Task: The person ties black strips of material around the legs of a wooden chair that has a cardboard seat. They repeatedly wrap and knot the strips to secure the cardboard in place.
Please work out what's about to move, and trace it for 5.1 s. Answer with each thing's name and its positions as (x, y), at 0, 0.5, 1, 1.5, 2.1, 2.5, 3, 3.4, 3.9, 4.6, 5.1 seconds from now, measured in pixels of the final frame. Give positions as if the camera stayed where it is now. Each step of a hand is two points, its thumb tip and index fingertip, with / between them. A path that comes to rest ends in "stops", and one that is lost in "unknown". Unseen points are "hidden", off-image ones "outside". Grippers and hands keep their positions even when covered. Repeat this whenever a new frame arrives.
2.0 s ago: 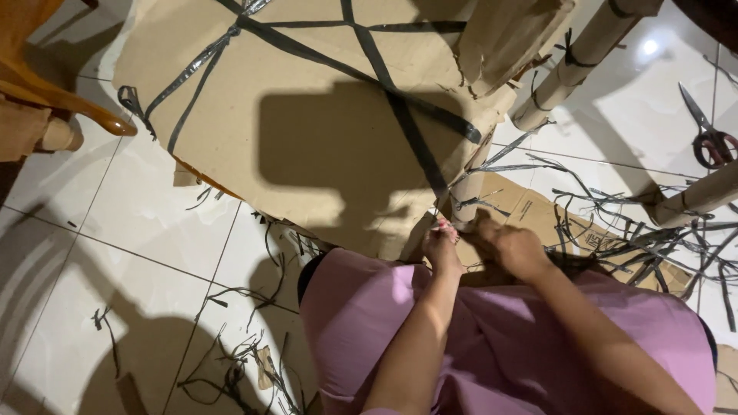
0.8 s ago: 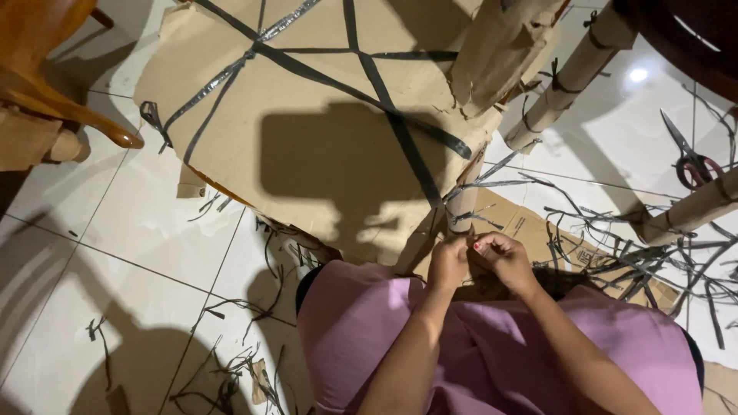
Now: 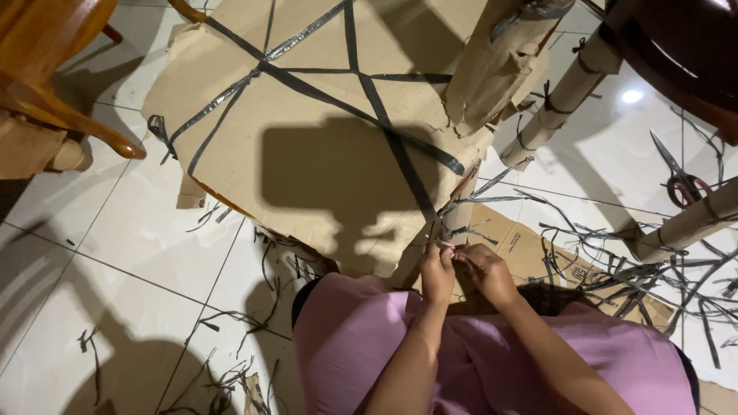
wooden chair wrapped in cardboard: (329, 127) (329, 127) (329, 127) (329, 127) (329, 127) (329, 127) (354, 116) (359, 111) (367, 101) (359, 99) (354, 104)
black plastic strip: (454, 247) (451, 249) (449, 250) (451, 250) (458, 248) (461, 250) (458, 263) stops
left hand: (450, 247)/(446, 243) (441, 243)/(438, 244) (452, 260)/(444, 243) (451, 253)/(434, 242) (454, 244)/(442, 245) (450, 244)/(434, 244) (408, 277)/(413, 267) (351, 275)/(301, 268) (337, 233)/(301, 234) (325, 235)/(273, 239) (427, 280)/(401, 249)
right hand: (457, 257)/(455, 257) (459, 265)/(457, 257) (459, 261)/(456, 253) (457, 254)/(456, 255) (463, 251)/(459, 251) (474, 249)/(470, 247) (446, 237)/(458, 215) (450, 230)/(458, 215) (449, 240)/(456, 231) (431, 255)/(446, 242) (435, 262)/(449, 246)

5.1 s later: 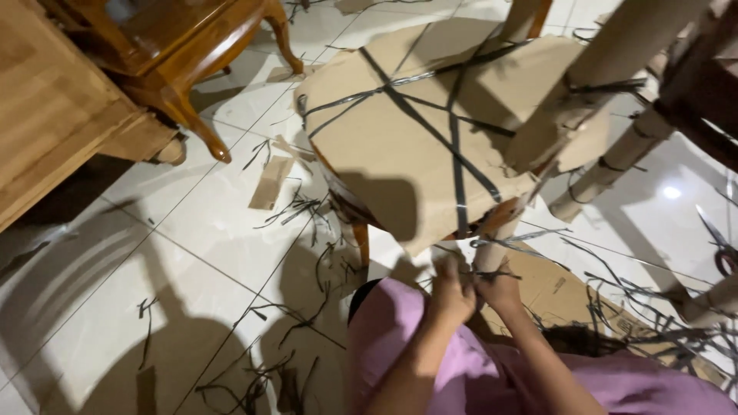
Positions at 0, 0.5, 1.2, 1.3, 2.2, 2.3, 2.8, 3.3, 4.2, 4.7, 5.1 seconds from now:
wooden chair wrapped in cardboard: (432, 129) (430, 135) (424, 137) (427, 136) (428, 122) (427, 119) (415, 103) (418, 90) (423, 84) stops
left hand: (469, 286)/(448, 257) (506, 314)/(502, 297) (490, 280)/(460, 259) (491, 279)/(461, 258) (510, 242)/(488, 226) (510, 237)/(489, 223) (503, 218)/(485, 210) (506, 200)/(492, 200) (541, 314)/(557, 308) (526, 351)/(540, 333) (525, 364)/(546, 349)
right hand: (476, 277)/(489, 266) (519, 333)/(515, 319) (488, 296)/(490, 278) (491, 294)/(490, 284) (497, 267)/(508, 242) (496, 264)/(508, 239) (490, 247)/(501, 225) (495, 239)/(498, 223) (538, 341)/(529, 328) (526, 359)/(523, 355) (534, 377)/(526, 366)

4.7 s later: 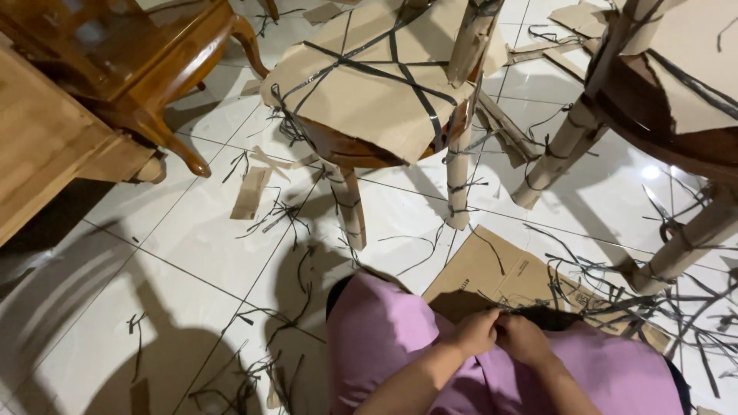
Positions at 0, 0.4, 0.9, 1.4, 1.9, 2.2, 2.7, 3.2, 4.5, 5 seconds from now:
wooden chair wrapped in cardboard: (378, 92) (378, 92) (378, 92) (378, 92) (378, 92) (378, 92) (354, 78) (379, 83) (379, 110) (387, 111)
left hand: (494, 327)/(506, 310) (492, 338)/(509, 323) (519, 384)/(518, 376) (511, 352)/(521, 359) (438, 279)/(451, 276) (361, 253)/(368, 238) (369, 251)/(360, 243) (332, 237)/(321, 227) (371, 241)/(355, 231) (396, 257)/(368, 236)
right hand: (496, 335)/(494, 332) (499, 348)/(492, 339) (525, 398)/(513, 370) (532, 361)/(524, 348) (487, 322)/(485, 314) (409, 265)/(403, 253) (325, 202)/(341, 195) (353, 218)/(360, 207) (362, 246)/(360, 232) (376, 252)/(374, 237)

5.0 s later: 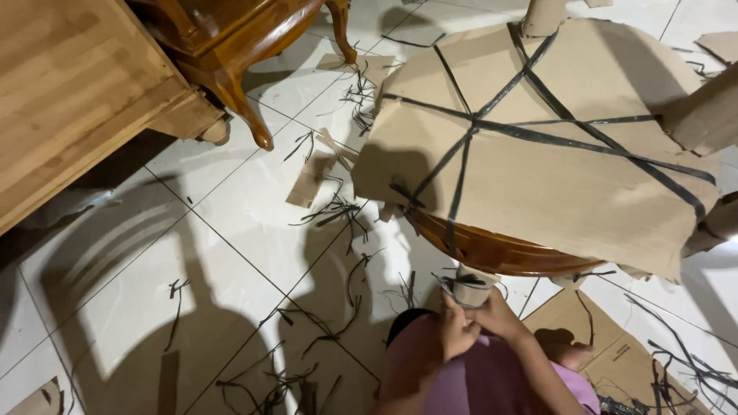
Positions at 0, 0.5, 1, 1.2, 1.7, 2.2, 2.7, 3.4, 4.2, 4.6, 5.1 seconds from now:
wooden chair wrapped in cardboard: (530, 156) (554, 163) (556, 157) (560, 149) (576, 141) (595, 149) (625, 165) (633, 163) (663, 200) (685, 211) (684, 217)
left hand: (477, 320)/(448, 285) (506, 341)/(477, 296) (498, 348)/(479, 298) (510, 343)/(496, 302) (555, 333)/(536, 278) (608, 333)/(589, 283) (642, 351)/(612, 291) (475, 253)/(442, 236) (503, 294)/(479, 283) (524, 312)/(496, 307) (528, 316)/(500, 314)
right hand: (459, 312)/(458, 292) (481, 320)/(489, 304) (490, 318)/(500, 299) (501, 312)/(509, 292) (535, 300)/(540, 286) (577, 301)/(580, 299) (613, 316)/(627, 303) (469, 270)/(486, 251) (479, 303)/(480, 299) (497, 326)/(500, 316) (506, 332)/(502, 316)

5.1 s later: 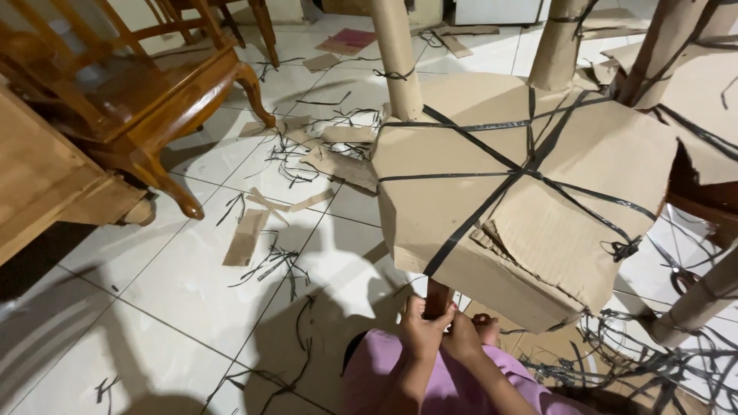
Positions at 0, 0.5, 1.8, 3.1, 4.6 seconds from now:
wooden chair wrapped in cardboard: (521, 190) (515, 195) (472, 188) (454, 151) (490, 157)
left hand: (451, 306)/(427, 310) (453, 303)/(432, 293) (428, 298)/(410, 294) (476, 270)/(478, 275) (521, 275)/(508, 268)
right hand: (442, 328)/(435, 314) (559, 336)/(568, 322) (555, 259)/(563, 240) (478, 304)/(469, 301) (483, 297)/(486, 272)

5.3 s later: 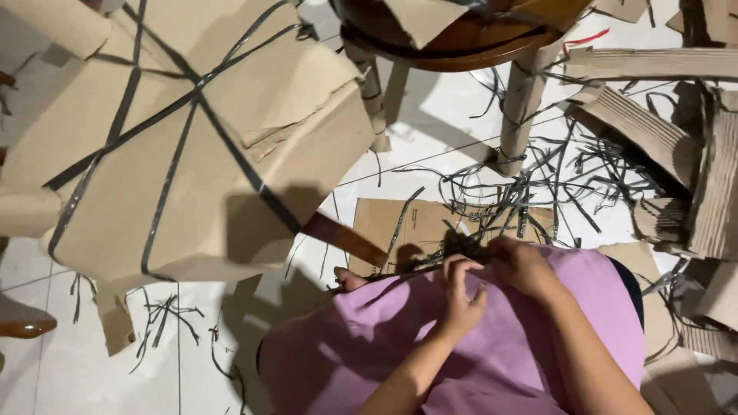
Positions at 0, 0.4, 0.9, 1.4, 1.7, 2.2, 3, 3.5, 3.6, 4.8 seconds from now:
black plastic strip: hidden hidden hidden (483, 224) (476, 218) (467, 240) (485, 260) (470, 247) (467, 248) (449, 249)
left hand: (479, 287)/(477, 270) (472, 278)/(483, 274) (472, 277)/(483, 272) (468, 278)/(477, 274) (469, 279)/(478, 276) (468, 278)/(466, 262) (478, 259)/(474, 239) (455, 251)/(462, 240) (451, 254)/(458, 243) (403, 273)/(406, 264)
right hand: (486, 267)/(482, 251) (481, 245)/(483, 233) (485, 238)/(500, 228) (482, 223)/(484, 221) (483, 236)/(479, 208) (477, 224)/(472, 222) (486, 247)/(486, 244) (470, 237)/(463, 233) (468, 242)/(458, 233) (501, 232)/(491, 230)

